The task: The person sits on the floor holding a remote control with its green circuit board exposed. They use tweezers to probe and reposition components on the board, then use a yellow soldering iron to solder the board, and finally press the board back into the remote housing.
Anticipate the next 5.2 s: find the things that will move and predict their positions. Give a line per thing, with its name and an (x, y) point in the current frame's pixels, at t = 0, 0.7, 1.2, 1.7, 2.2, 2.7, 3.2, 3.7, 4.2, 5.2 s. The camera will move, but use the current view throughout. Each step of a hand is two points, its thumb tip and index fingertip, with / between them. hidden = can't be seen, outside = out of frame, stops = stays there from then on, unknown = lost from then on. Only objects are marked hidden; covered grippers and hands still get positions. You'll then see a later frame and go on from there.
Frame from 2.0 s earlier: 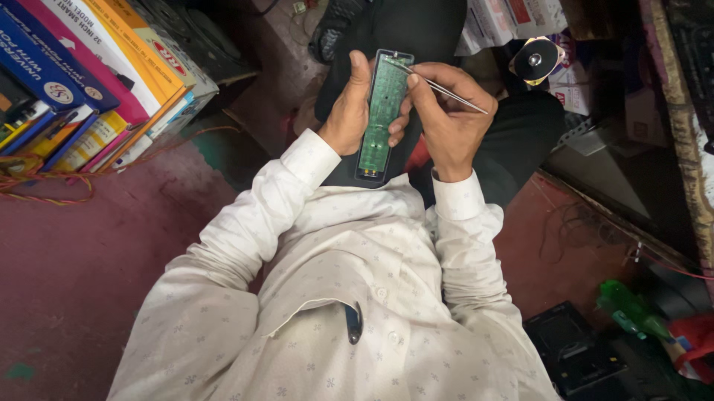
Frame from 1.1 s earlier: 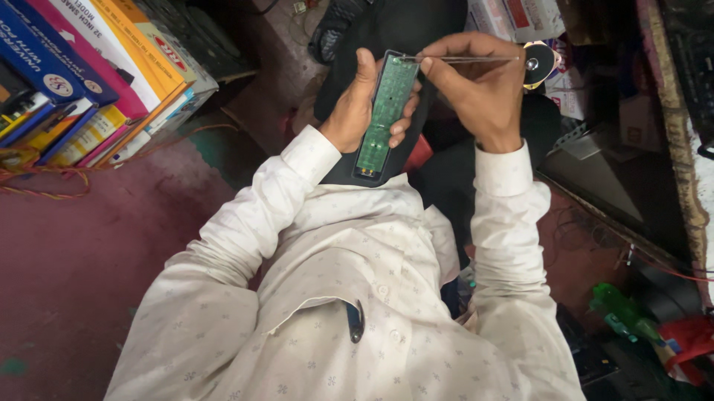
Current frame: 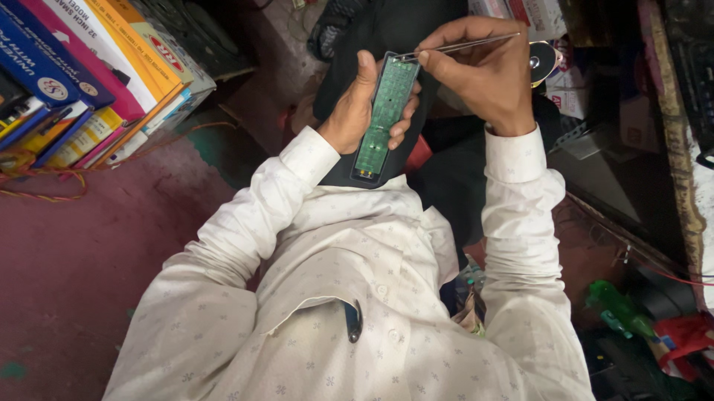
remote control with exposed green circuit board: (384, 117) (385, 117) (384, 116) (384, 116) (383, 116) (382, 104) (392, 82) (389, 65) (384, 70) (387, 71)
metal tweezers: (462, 45) (466, 52) (469, 92) (463, 96) (458, 104) (485, 107) (431, 128) (451, 112) (482, 109) (467, 117)
left hand: (355, 54)/(413, 87) (355, 56)/(414, 87) (354, 56)/(410, 88) (353, 56)/(410, 89) (353, 55)/(410, 88) (362, 43)/(412, 74) (368, 17)/(411, 37) (381, 93)/(394, 69) (383, 113)/(391, 72) (382, 111)/(394, 74)
right hand: (425, 54)/(426, 44) (433, 60)/(433, 51) (446, 82)/(455, 73) (440, 83)/(448, 77) (437, 88)/(445, 82) (474, 95)/(479, 78) (397, 126)/(414, 102) (440, 102)/(440, 83) (479, 105)/(476, 70) (455, 112)/(459, 96)

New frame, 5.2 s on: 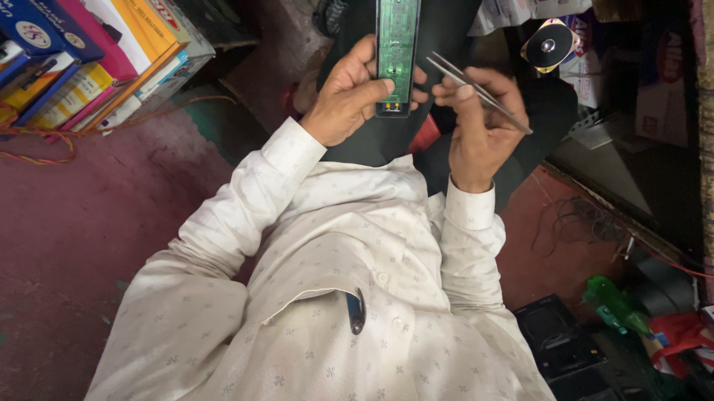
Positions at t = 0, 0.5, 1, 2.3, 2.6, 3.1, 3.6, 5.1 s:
remote control with exposed green circuit board: (397, 42) (398, 40) (398, 43) (390, 31) (391, 30) (389, 32) (386, 33) (388, 39)
metal tweezers: (481, 94) (462, 77) (457, 72) (447, 71) (446, 71) (440, 74) stops
left hand: (390, 86)/(404, 46) (392, 85)/(407, 48) (387, 63)/(404, 56) (370, 57)/(397, 49) (368, 56)/(399, 40) (358, 49)/(395, 42) stops
right hand: (467, 88)/(473, 71) (445, 73)/(457, 56) (437, 65)/(446, 50) (429, 63)/(439, 49) (429, 64)/(437, 50) (426, 65)/(433, 50) (422, 65)/(430, 51) (423, 67)/(428, 54)

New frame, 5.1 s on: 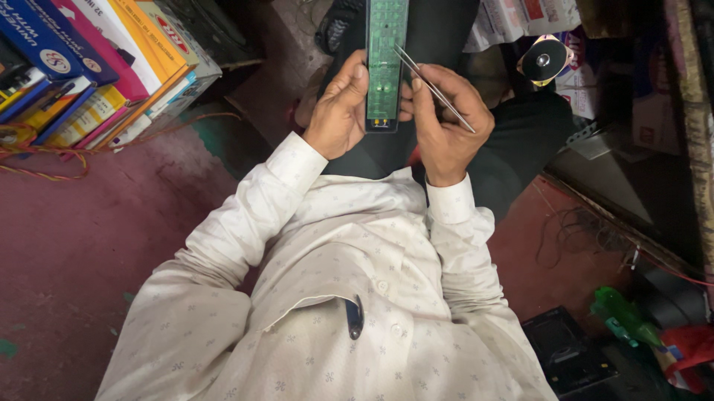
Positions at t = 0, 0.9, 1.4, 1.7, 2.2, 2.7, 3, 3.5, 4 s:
right hand: (420, 83)/(424, 72) (418, 83)/(424, 70) (412, 83)/(421, 71) (405, 80)/(412, 69) (403, 83)/(412, 72) (405, 85)/(411, 72) (405, 84)/(412, 74) (413, 88)/(421, 79) (412, 85)/(420, 75)

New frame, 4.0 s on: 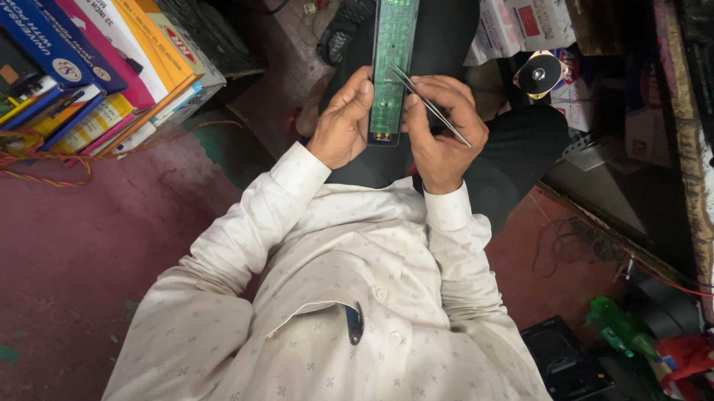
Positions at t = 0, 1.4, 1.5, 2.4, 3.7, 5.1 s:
metal tweezers: (432, 107) (430, 135) (430, 133) (429, 135) (443, 99) (440, 65)
right hand: (413, 97)/(421, 88) (414, 122)/(420, 117) (411, 122)/(417, 117) (408, 123)/(416, 117) (426, 89)/(434, 78) (422, 56)/(428, 45)

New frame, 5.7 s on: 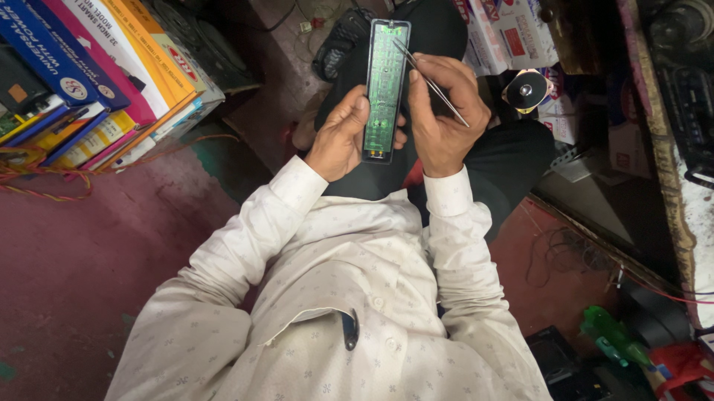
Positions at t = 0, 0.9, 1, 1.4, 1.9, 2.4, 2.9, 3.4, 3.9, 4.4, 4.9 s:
metal tweezers: (432, 84) (454, 122) (446, 124) (432, 127) (431, 128) (429, 128) (429, 129) (421, 137) (406, 142) stops
left hand: (362, 91)/(393, 93) (360, 96)/(391, 86) (359, 95)/(391, 87) (358, 95)/(389, 90) (357, 95)/(389, 87) (357, 96)/(388, 90) (357, 95)/(388, 91) (360, 95)/(388, 87) stops
right hand: (414, 74)/(419, 65) (438, 107)/(448, 98) (430, 113)/(440, 96) (414, 115)/(417, 104) (413, 116)/(418, 103) (411, 116)/(415, 104) (411, 117)/(414, 105) (407, 122)/(414, 111) (394, 124)/(402, 117) stops

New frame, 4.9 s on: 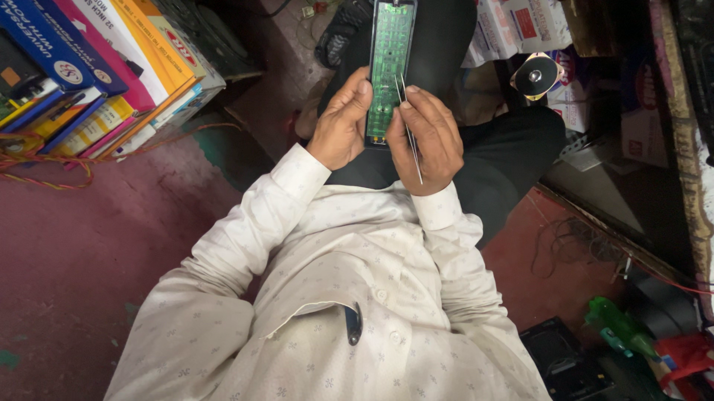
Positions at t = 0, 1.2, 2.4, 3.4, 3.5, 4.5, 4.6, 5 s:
metal tweezers: (409, 129) (406, 127) (396, 107) (420, 96) (422, 92) (445, 72) stops
right hand: (395, 110)/(404, 101) (395, 107)/(402, 101) (383, 91)/(388, 81) (398, 84)/(401, 72) (399, 83)/(402, 71) (415, 71)/(413, 60) stops

